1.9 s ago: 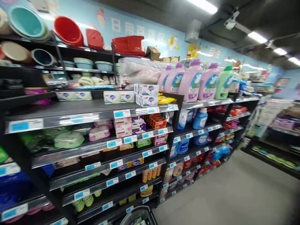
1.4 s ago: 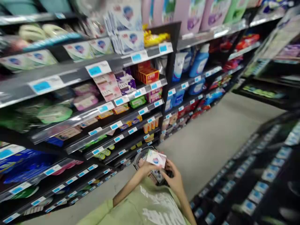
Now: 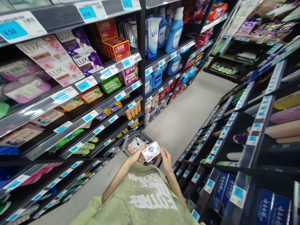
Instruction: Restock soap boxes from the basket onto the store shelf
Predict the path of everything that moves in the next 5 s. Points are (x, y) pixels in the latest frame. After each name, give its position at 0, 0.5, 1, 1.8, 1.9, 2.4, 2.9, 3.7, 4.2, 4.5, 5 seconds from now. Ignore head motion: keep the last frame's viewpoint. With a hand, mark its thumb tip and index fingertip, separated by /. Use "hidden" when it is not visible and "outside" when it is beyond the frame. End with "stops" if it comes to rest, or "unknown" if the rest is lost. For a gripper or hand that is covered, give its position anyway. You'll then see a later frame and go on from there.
white and green soap box: (151, 151) (150, 149) (151, 149) (149, 149) (149, 148) (148, 149) (148, 149) (144, 148) (146, 154) (151, 151) (145, 153)
left hand: (145, 143)/(153, 146) (140, 140)/(150, 143) (143, 141)/(150, 144) (143, 140)/(149, 143) (143, 140)/(149, 143) (141, 141)/(148, 142) (141, 140)/(148, 144) (137, 140)/(142, 144) unknown
right hand: (161, 148)/(156, 148) (160, 152)/(158, 150) (159, 154)/(158, 151) (158, 153)/(157, 150) (157, 153)/(157, 150) (156, 153)/(156, 150) (156, 153)/(156, 150) (150, 157)/(152, 148) (145, 162)/(149, 148) (149, 158)/(153, 147) (147, 159)/(151, 145)

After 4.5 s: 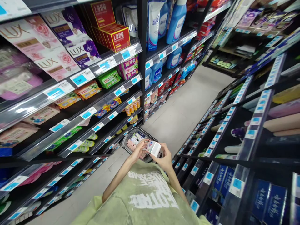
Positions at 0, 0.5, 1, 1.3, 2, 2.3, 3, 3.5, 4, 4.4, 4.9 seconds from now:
white and green soap box: (153, 148) (147, 150) (143, 150) (145, 149) (145, 148) (147, 147) (157, 149) (163, 150) (162, 150) (162, 151) (161, 148)
left hand: (144, 141)/(149, 140) (141, 146)/(150, 145) (134, 145)/(149, 143) (135, 144)/(149, 143) (136, 143)/(150, 142) (146, 146)/(148, 139) (157, 157)/(152, 139) (156, 155)/(156, 143) (153, 155)/(156, 144) (153, 155)/(156, 144) (154, 153)/(151, 141)
right hand: (151, 154)/(156, 144) (149, 155)/(154, 142) (150, 156)/(154, 144) (151, 156)/(156, 144) (151, 155)/(156, 144) (151, 154)/(157, 139) (167, 145)/(158, 138) (171, 146)/(156, 143) (169, 147)/(157, 143) stops

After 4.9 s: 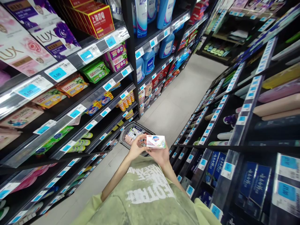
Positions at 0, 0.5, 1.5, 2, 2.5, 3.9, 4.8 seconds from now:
white and green soap box: (156, 141) (154, 140) (154, 139) (155, 139) (156, 140) (156, 138) (139, 136)
left hand: (149, 148)/(146, 135) (147, 142)/(145, 134) (147, 142)/(143, 133) (148, 145)/(143, 133) (149, 146)/(145, 134) (152, 147)/(146, 133) (127, 136)/(140, 132)
right hand: (163, 138)/(152, 136) (161, 139)/(152, 137) (160, 137)/(152, 134) (162, 136)/(152, 134) (163, 137)/(153, 135) (163, 140)/(160, 133) (148, 148)/(154, 136)

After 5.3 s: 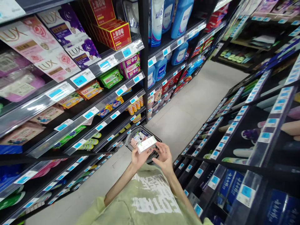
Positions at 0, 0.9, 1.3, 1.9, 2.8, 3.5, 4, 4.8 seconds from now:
white and green soap box: (147, 144) (105, 178) (84, 216) outside (72, 224) outside outside outside
left hand: (138, 146)/(146, 138) (100, 199)/(97, 171) outside outside outside outside outside outside
right hand: (152, 160)/(161, 145) (108, 189)/(115, 163) (90, 214)/(84, 210) (81, 213)/(68, 224) (79, 216)/outside outside outside outside

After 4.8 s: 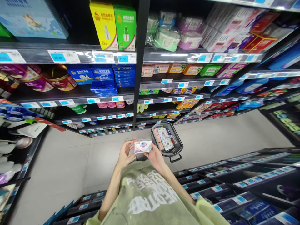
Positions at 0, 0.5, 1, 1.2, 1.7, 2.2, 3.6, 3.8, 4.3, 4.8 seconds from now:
white and green soap box: (143, 147) (143, 146) (149, 147) (153, 146) (155, 146) (155, 147) (145, 148) (143, 145) (142, 144) (163, 133)
left hand: (138, 153)/(134, 142) (140, 152)/(138, 141) (145, 153)/(146, 141) (146, 154)/(144, 141) (147, 155)/(146, 142) (146, 156)/(145, 142) (144, 153)/(145, 143) (141, 151)/(138, 139) (142, 149)/(138, 138) (164, 138)/(159, 127)
right hand: (151, 143)/(148, 142) (150, 143)/(149, 142) (156, 146)/(146, 142) (160, 144)/(148, 142) (162, 145)/(150, 141) (161, 145)/(149, 141) (153, 149)/(150, 140) (153, 145)/(153, 141) (152, 144)/(152, 140) (172, 135)/(172, 132)

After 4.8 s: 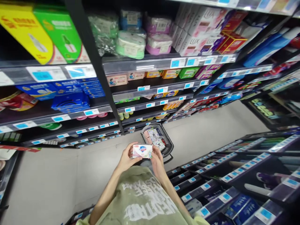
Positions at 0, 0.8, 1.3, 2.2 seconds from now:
white and green soap box: (142, 151) (186, 129) (184, 115) (166, 107)
left hand: (142, 158)/(138, 144) (190, 132)/(182, 123) (185, 121)/(178, 111) unknown
right hand: (151, 152)/(153, 147) (195, 129)/(191, 126) (192, 110)/(187, 111) (168, 110)/(168, 110)

